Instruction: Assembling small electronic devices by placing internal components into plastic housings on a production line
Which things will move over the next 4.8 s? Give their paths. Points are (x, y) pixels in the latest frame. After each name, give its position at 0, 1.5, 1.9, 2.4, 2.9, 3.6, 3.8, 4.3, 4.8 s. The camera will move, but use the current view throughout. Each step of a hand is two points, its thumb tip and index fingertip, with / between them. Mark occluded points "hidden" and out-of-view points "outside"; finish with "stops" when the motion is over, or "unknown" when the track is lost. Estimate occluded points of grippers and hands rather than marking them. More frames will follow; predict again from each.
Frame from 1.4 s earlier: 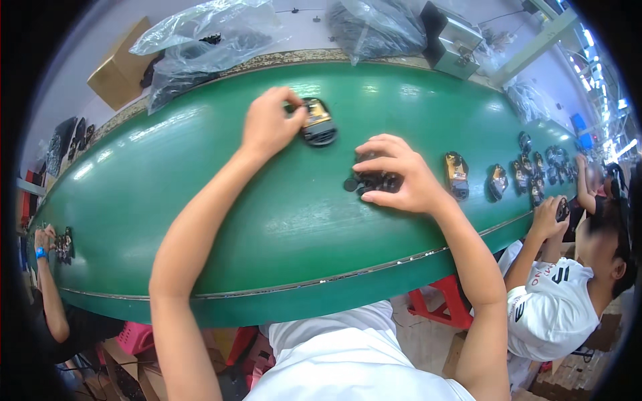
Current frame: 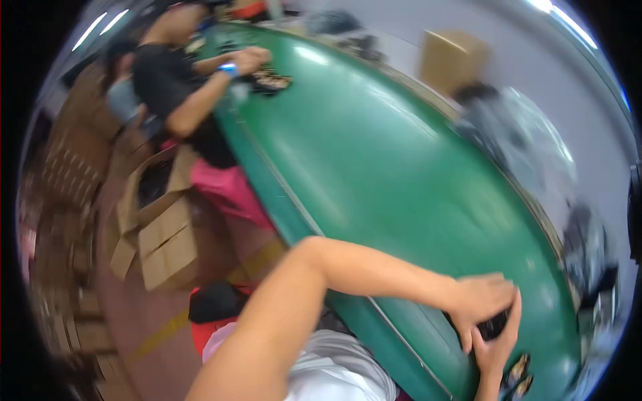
pile of black scroll wheels: (491, 324) hidden (495, 336) stops

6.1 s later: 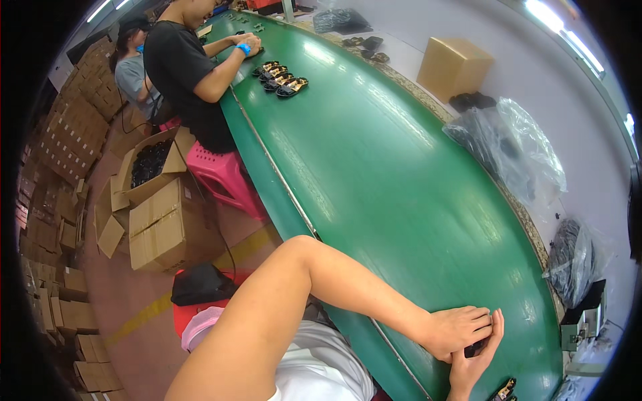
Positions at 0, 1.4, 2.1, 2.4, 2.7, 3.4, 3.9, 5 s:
pile of black scroll wheels: (476, 346) (470, 330) (467, 318) (472, 326) (469, 327) (473, 337) (473, 337) (477, 331)
black mouse base with circuit board: (292, 88) (292, 88) (292, 88) (292, 88) (292, 88) (292, 88) (321, 87) (381, 317)
left hand: (452, 355)/(489, 329) (446, 331)/(489, 312) (414, 296)/(448, 284) (380, 180)/(398, 170) (305, 94)/(307, 78) (307, 76)/(286, 61) (323, 92)/(300, 74) (372, 346)/(418, 300)
right hand: (459, 337)/(498, 314) (454, 329)/(494, 306) (446, 320)/(481, 300) (449, 330)/(482, 308) (431, 356)/(482, 324) (435, 359)/(491, 331) (449, 357)/(499, 334) (438, 353)/(453, 348)

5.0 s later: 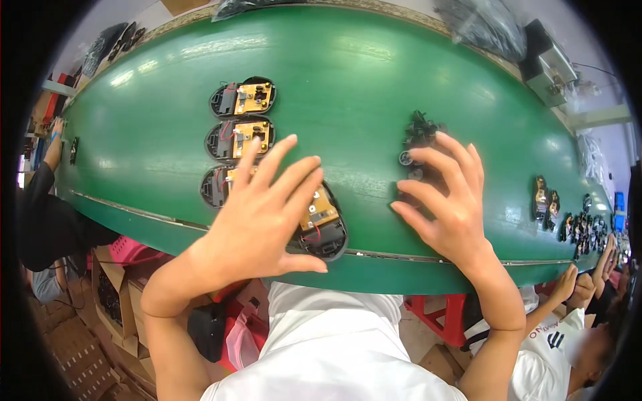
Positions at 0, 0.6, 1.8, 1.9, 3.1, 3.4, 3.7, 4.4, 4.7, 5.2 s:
pile of black scroll wheels: (423, 150) (459, 157) stops
black mouse base with circuit board: (320, 219) (351, 188) hidden hidden (365, 201) (366, 201) (372, 201) (406, 189) stops
black mouse base with circuit board: (231, 186) (248, 189) (248, 189) (248, 189) (248, 189) (248, 189) (248, 189) (297, 200) (346, 212) (362, 209)
black mouse base with circuit board: (240, 138) (265, 142) stops
black scroll wheel: hidden hidden hidden hidden hidden hidden (375, 170) (408, 172) stops
left hand: (322, 263)/(316, 177) (331, 229)/(367, 146) (391, 215)/(374, 189) (392, 216)/(372, 191) (354, 178)/(357, 165) (354, 177)/(353, 165) (357, 177)/(359, 164) (277, 231)/(292, 200) (324, 240)/(341, 204) (343, 251)/(352, 199)
right hand: (405, 207)/(413, 190) (419, 202)/(423, 182) (413, 195)/(411, 186) (412, 196)/(411, 185) (377, 180)/(379, 168) (384, 176)/(381, 163) (387, 179)/(385, 156) (452, 195)/(459, 176) (445, 187)/(452, 175) (416, 214)/(417, 190)

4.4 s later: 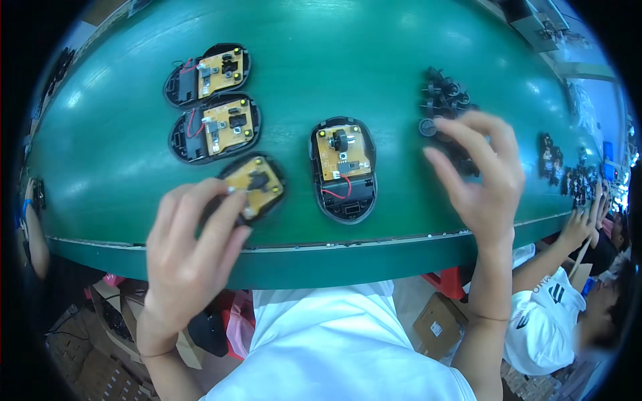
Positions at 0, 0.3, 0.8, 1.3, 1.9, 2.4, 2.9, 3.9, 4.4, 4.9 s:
black mouse base with circuit board: (246, 192) (306, 195) (330, 183) (373, 169) stops
black mouse base with circuit board: (215, 128) (215, 128) (215, 128) (239, 131) (275, 196) (279, 204) (285, 206) (281, 202) (324, 203) (324, 203)
black mouse base with circuit board: (208, 75) (208, 75) (208, 75) (208, 75) (208, 75) (208, 75) (208, 75) (208, 75) (264, 68) (274, 119)
black scroll wheel: hidden hidden hidden hidden hidden (337, 151) (346, 148) (305, 153) (382, 181) (382, 181)
left hand: (232, 233)/(236, 197) (286, 235)/(294, 193) (311, 240)/(308, 180) (231, 186)/(245, 132) (263, 173)/(267, 144) (276, 169)/(276, 150) (283, 164)/(283, 150) (268, 171)/(271, 154) (221, 118)/(249, 88) (226, 112)/(247, 79)
right hand: (436, 154)/(444, 131) (427, 145)/(435, 131) (394, 190)/(391, 160) (358, 247)/(349, 236) (338, 192)/(326, 167) (309, 167)/(305, 148) (316, 169)/(311, 153) (312, 170)/(304, 155) (481, 134)/(481, 116) (471, 150)/(476, 130)

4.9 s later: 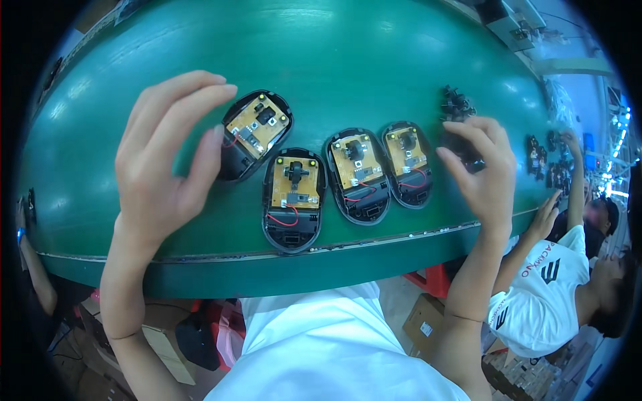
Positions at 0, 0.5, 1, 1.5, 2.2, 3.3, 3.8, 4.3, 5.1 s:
pile of black scroll wheels: (458, 118) (458, 118) (458, 118) (458, 118) (458, 118) (458, 118) (458, 118) (458, 118) (406, 33)
black mouse base with circuit board: (406, 163) (406, 163) hidden hidden hidden hidden (455, 165) (453, 177) (453, 177)
black mouse base with circuit board: (357, 175) (357, 175) (357, 175) (357, 175) (357, 175) (357, 175) (409, 168) (414, 176) (414, 176)
black mouse base with circuit board: (294, 198) (294, 198) (294, 198) (294, 198) (294, 198) (294, 198) (356, 190) (345, 145) (361, 149)
black mouse base with circuit board: (251, 134) (262, 158) (274, 162) (278, 166) (291, 158) (271, 117) (240, 105) stops
black scroll wheel: hidden (439, 139) (299, 119) (284, 116) (293, 109) (271, 88) (241, 79) stops
left hand: (206, 129)/(225, 96) (236, 155)/(248, 139) (276, 137)/(286, 115) (282, 122)/(281, 109) (293, 115)/(287, 108) (256, 102)/(261, 84) (346, 242)/(365, 165) (326, 202)/(337, 120) (187, 133)/(178, 80)
right hand: (445, 153)/(450, 132) (448, 136)/(451, 128) (327, 124)/(322, 111) (314, 124)/(303, 103) (326, 117)/(316, 95) (368, 137)/(373, 101) (409, 219)/(426, 182) (464, 178)/(517, 148) (392, 75)/(384, 17)

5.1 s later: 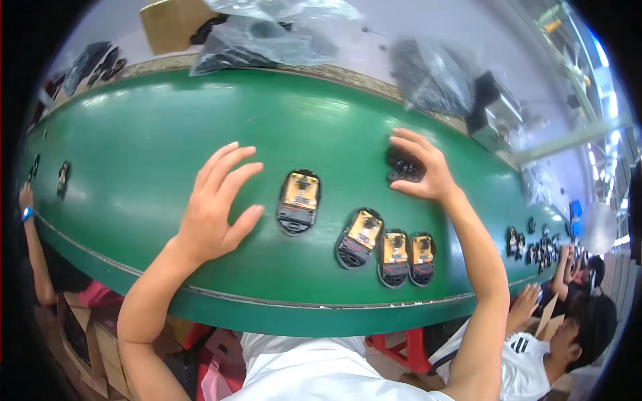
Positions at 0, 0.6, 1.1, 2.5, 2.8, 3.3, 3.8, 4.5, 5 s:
pile of black scroll wheels: (405, 164) (201, 131) (155, 145) (171, 145) (175, 143) (177, 150) stops
black mouse base with circuit board: (63, 178) (63, 178) (63, 178) (63, 178) (63, 178) (79, 167) (96, 157) (198, 217) (318, 222)
left hand: (250, 206)/(254, 166) (172, 119)/(166, 105) (144, 110)/(150, 113) (164, 109)/(170, 106) (168, 109)/(173, 105) (74, 164)/(64, 163) (106, 153)/(96, 161) (221, 220)/(194, 200) (313, 230)/(315, 196)
right hand: (393, 187)/(393, 140) (206, 157)/(187, 121) (148, 158)/(143, 126) (343, 103)/(371, 91) (402, 140)/(424, 125) (438, 170)/(456, 150) (386, 169)/(394, 140) (331, 225)/(323, 194) (338, 228)/(335, 200)

